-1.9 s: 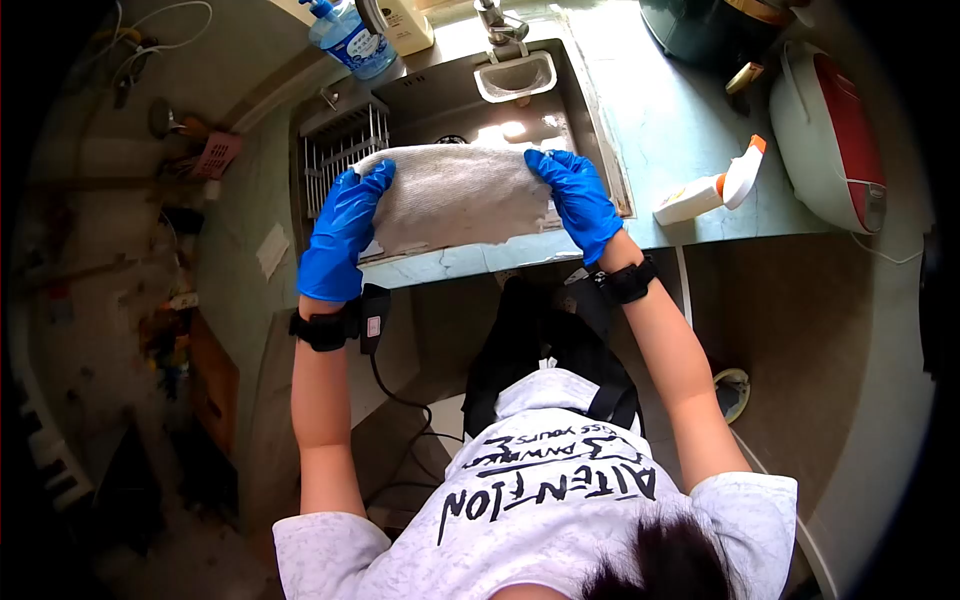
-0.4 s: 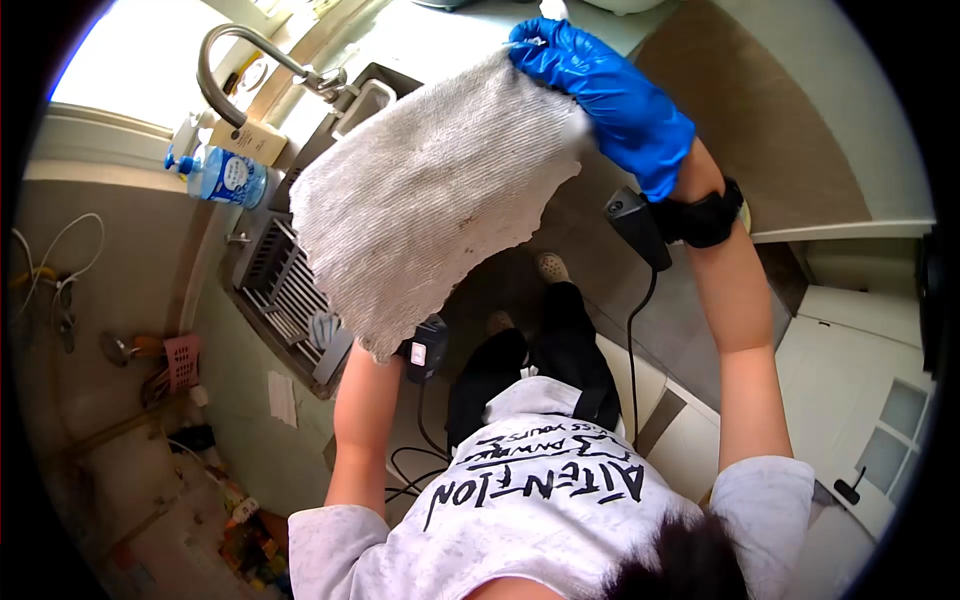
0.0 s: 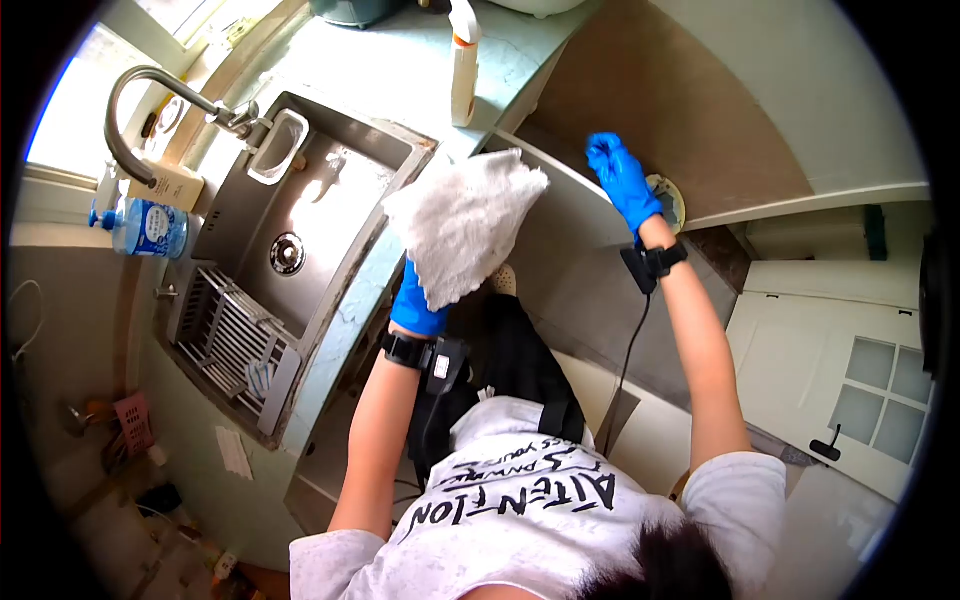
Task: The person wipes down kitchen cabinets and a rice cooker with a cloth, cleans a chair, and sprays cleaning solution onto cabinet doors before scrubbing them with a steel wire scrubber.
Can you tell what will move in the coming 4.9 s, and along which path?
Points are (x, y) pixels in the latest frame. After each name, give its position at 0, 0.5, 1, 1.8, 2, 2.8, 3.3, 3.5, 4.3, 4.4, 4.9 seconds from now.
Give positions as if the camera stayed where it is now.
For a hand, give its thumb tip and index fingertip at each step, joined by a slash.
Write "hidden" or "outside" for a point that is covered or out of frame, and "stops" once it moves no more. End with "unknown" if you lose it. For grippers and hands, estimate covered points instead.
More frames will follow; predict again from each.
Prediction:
white cleaning cloth: (465, 222) (504, 186) (549, 185) (522, 189) (481, 182) (540, 230) (531, 185) (616, 207) (570, 200) (593, 211) (584, 245)
white cabinet door: (578, 232) (557, 200) (553, 218) (539, 192) (555, 192) (564, 194) (538, 215) (544, 217) (548, 205) (538, 211) (543, 214)
left hand: (413, 249)/(443, 228) (498, 189)/(513, 176) (566, 182)/(532, 179) (549, 191)/(520, 186) (485, 163)/(465, 163) (562, 235)/(555, 228) (561, 208)/(552, 197) (586, 222)/(599, 206) (589, 214)/(571, 204) (601, 223)/(582, 208) (585, 231)/(589, 221)
right hand: (592, 150)/(594, 142) (623, 186)/(618, 194) (611, 200)/(596, 209) (618, 199)/(616, 196) (635, 203)/(645, 190) (645, 208)/(653, 191) (599, 208)/(602, 195) (607, 209)/(606, 197) (635, 230)/(638, 214) (621, 222)/(622, 205) (597, 212)/(593, 196)

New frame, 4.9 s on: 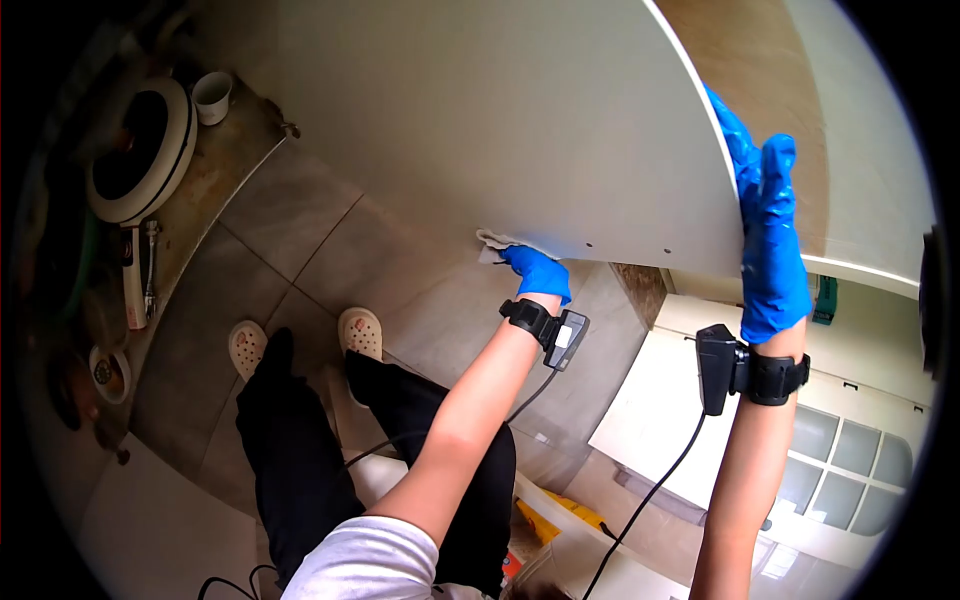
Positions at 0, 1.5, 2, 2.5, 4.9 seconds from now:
white cleaning cloth: (498, 244) hidden hidden outside outside
white cabinet door: (502, 127) (333, 85) (205, 106) (217, 130) (217, 130)
white cabinet door: (173, 525) (173, 525) (173, 525) (173, 525) outside
right hand: (778, 155)/(707, 114) outside outside outside outside

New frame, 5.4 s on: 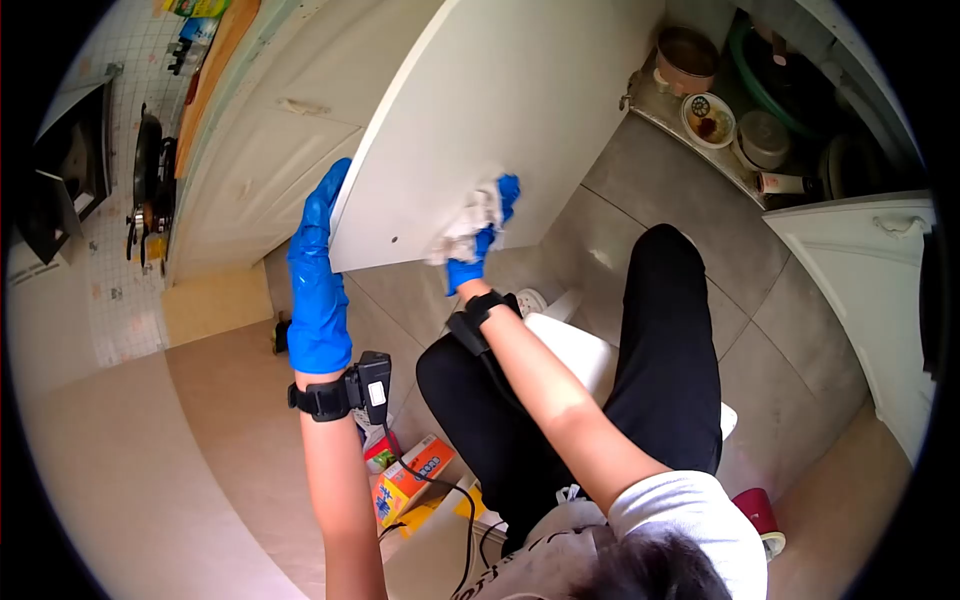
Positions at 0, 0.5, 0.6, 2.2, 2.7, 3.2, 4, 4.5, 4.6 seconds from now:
white cleaning cloth: (468, 225) (399, 86) (473, 36) (576, 95) (538, 61) (552, 218) (584, 127) (626, 113) (624, 96)
white cabinet door: (487, 127) (506, 119) (487, 121) (480, 118) (469, 122) (443, 140) (463, 113) (440, 97) (460, 81)
left hand: (306, 198)/(344, 169) (329, 206)/(332, 187) (332, 211)/(335, 192) (294, 220)/(327, 204) (303, 210)/(320, 199) (314, 216)/(315, 213) (310, 215)/(308, 209) (281, 230)/(282, 228) (301, 205)/(308, 204)
right hand: (467, 199)/(475, 176) (389, 81)/(455, 17) (472, 25)/outside (540, 105)/(554, 85) (544, 47)/(559, 33) (521, 242)/(531, 219) (552, 139)/(566, 135) (592, 147)/(599, 138) (591, 112)/(604, 104)

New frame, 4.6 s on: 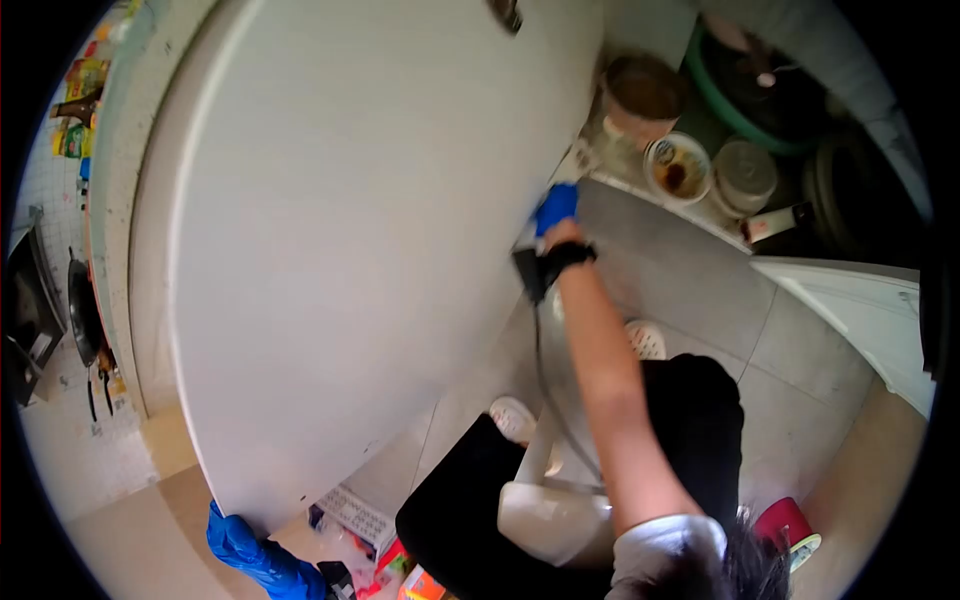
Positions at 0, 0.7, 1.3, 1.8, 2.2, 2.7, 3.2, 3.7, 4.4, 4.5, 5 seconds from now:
white cleaning cloth: (574, 162) (459, 143) (465, 324) (386, 356) (277, 442) (234, 470) (252, 502) (421, 105) (309, 7) (220, 167) hidden
white cabinet door: (360, 225) (365, 308) (276, 277) (228, 286) (288, 254) (260, 252) (271, 289) (446, 319) (410, 282) (392, 276) (728, 281)
left hand: (225, 512)/(231, 486) (220, 534)/(228, 481) (182, 519)/(198, 454) (200, 527)/(195, 451) (242, 526)/(247, 445) (215, 432)/(229, 408) (193, 434)/(213, 404) unknown
right hand: (537, 194)/(551, 177) (394, 151)/(439, 95) (399, 342)/(411, 319) (349, 297)/(345, 267) (232, 418)/(282, 385) (203, 447)/(255, 431) (211, 491)/(291, 481) (333, 165)/(431, 116) (209, 36)/(399, 44) (224, 310)/(297, 21) unknown

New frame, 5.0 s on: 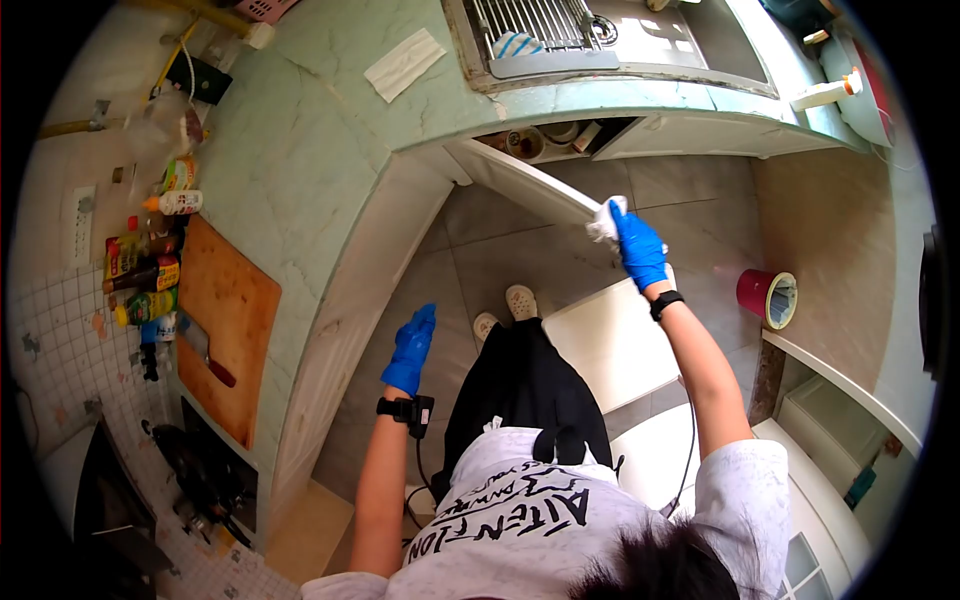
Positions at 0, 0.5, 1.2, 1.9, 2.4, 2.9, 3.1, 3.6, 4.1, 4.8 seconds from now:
white cleaning cloth: (606, 222) (695, 242) (605, 151) (688, 181) (690, 174) (714, 220) (711, 230) (698, 155) (579, 115) (375, 134)
white cabinet door: (533, 187) (568, 169) (540, 146) (586, 136) (566, 155) (570, 154) (565, 150) (568, 138) stops
left hand: (428, 316)/(431, 303) (452, 279)/(455, 268) (436, 200)/(452, 192) (633, 156)/(633, 147) (630, 173)/(629, 155) (629, 173)/(627, 158) (638, 163)/(622, 136) (655, 121)/(673, 127) (553, 90)/(566, 81) (343, 120)/(367, 118)
right hand: (628, 233)/(616, 200) (712, 233)/(701, 221) (632, 143)/(636, 137) (707, 179)/(711, 160) (703, 168)/(704, 157) (726, 218)/(728, 197) (726, 223)/(729, 207) (717, 171)/(713, 151) (755, 97)/(682, 61) (539, 390)/(537, 395)

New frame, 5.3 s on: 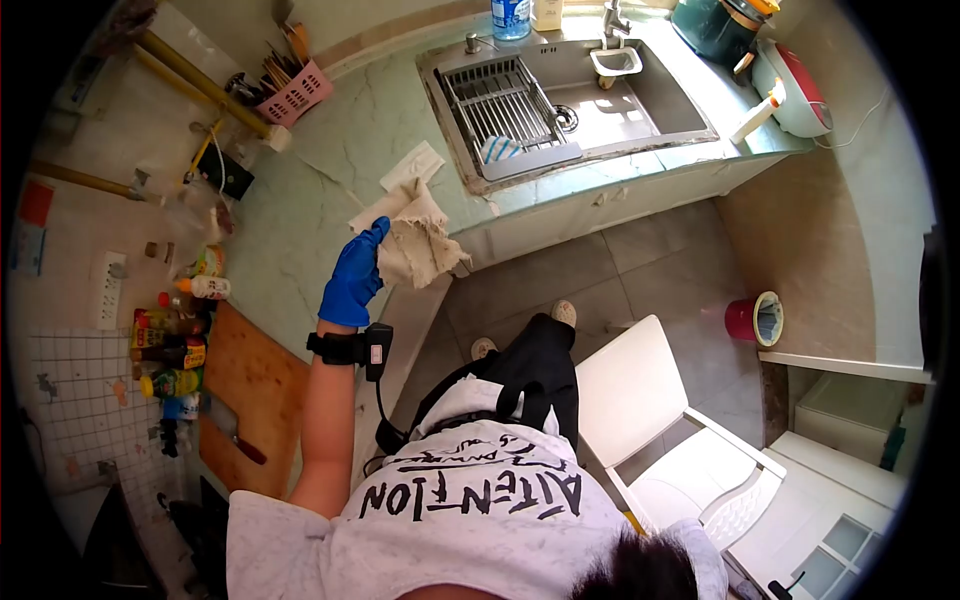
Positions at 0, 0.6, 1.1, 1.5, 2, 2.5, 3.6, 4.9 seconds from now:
white cleaning cloth: (413, 234) (358, 229) (438, 267) (480, 278) (547, 231) (546, 204) (602, 68) (784, 101)
left hand: (381, 218)/(399, 214) (343, 215)/(350, 219) (391, 248)/(414, 242) (434, 263)/(449, 261) (495, 230)/(508, 225) (527, 184)/(533, 177) (592, 43)/(585, 49) (786, 92)/(780, 99)
right hand: (568, 438)/(564, 447) (592, 441)/(588, 452) (594, 282)/(575, 278) (540, 244)/(506, 240) (596, 212)/(594, 174) (724, 152)/(737, 139) (770, 122)/(771, 119) (805, 150)/(804, 150)

